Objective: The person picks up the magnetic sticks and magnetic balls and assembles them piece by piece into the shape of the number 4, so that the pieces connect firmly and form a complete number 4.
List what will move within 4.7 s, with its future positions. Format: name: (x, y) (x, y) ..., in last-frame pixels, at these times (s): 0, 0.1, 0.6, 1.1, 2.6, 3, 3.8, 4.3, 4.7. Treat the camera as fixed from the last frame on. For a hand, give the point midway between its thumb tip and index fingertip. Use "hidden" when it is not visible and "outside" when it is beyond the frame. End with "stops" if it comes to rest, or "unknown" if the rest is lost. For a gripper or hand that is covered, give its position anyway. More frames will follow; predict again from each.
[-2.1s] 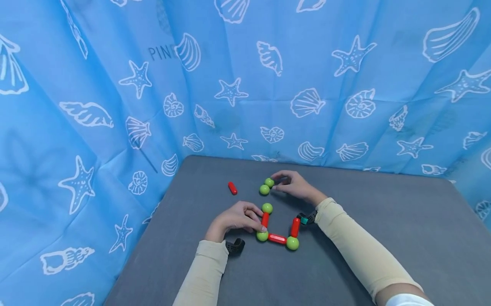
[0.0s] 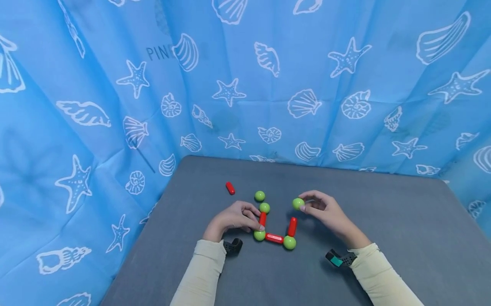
green magnetic ball: (298, 204) (299, 206) (296, 211) (296, 211) (288, 212) stops
right hand: (305, 203) (305, 206) (303, 210) (303, 210) (299, 214) (299, 209) (272, 183) (250, 178) (243, 181)

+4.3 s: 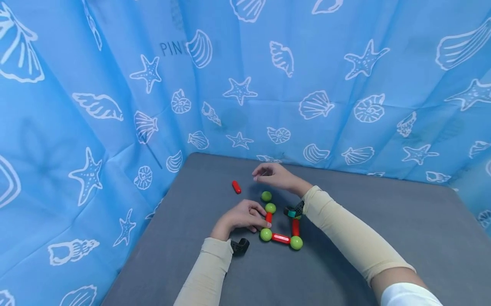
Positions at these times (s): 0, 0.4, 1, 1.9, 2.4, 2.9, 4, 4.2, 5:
red magnetic stick: (236, 187) (236, 187) (236, 186) (248, 177) (273, 181) (301, 193) (303, 253) (303, 255) (294, 260)
right hand: (258, 178) (250, 180) (239, 185) (252, 176) (278, 178) (307, 190) (309, 247) (309, 249) (305, 253)

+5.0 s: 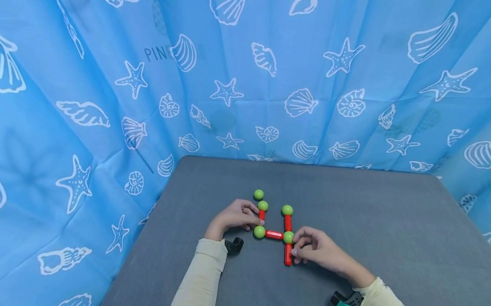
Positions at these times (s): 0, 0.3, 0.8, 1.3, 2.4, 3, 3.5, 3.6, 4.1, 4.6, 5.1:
red magnetic stick: (288, 254) (288, 254) (288, 255) (288, 255) (288, 255) (288, 255) (288, 255) (288, 255) (287, 253) (285, 251) (281, 244)
green magnetic ball: (259, 195) (259, 195) (259, 195) (259, 195) (258, 194) (260, 193) (271, 190) (272, 191) (279, 208) (282, 220) (279, 224)
red and green stick-and-ball assembly: (274, 235) (274, 235) (274, 235) (274, 235) (274, 235) (274, 235) (274, 235) (274, 235) (274, 232) (272, 230) (266, 225)
left hand: (266, 219) (265, 218) (266, 218) (266, 218) (265, 217) (266, 218) (266, 218) (267, 218) (267, 216) (266, 214) (261, 210)
right hand: (298, 247) (296, 249) (296, 246) (286, 213) (257, 192) (260, 192) (271, 189) (272, 189) (280, 206) (285, 218) (281, 222)

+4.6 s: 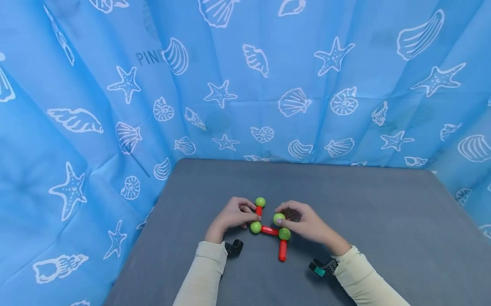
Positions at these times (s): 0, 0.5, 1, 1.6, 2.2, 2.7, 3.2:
green magnetic ball: (280, 205) (279, 202) (273, 196) stops
red magnetic stick: (283, 251) (279, 244) (275, 241) (275, 237) (275, 233) stops
green magnetic ball: (279, 219) (277, 224) (274, 232) (274, 240) stops
red and green stick-and-ball assembly: (270, 230) (264, 225) (262, 219) (260, 215) stops
left hand: (264, 214) (258, 210) (254, 205) (252, 203) stops
right hand: (282, 217) (278, 221) (275, 232) (274, 243) stops

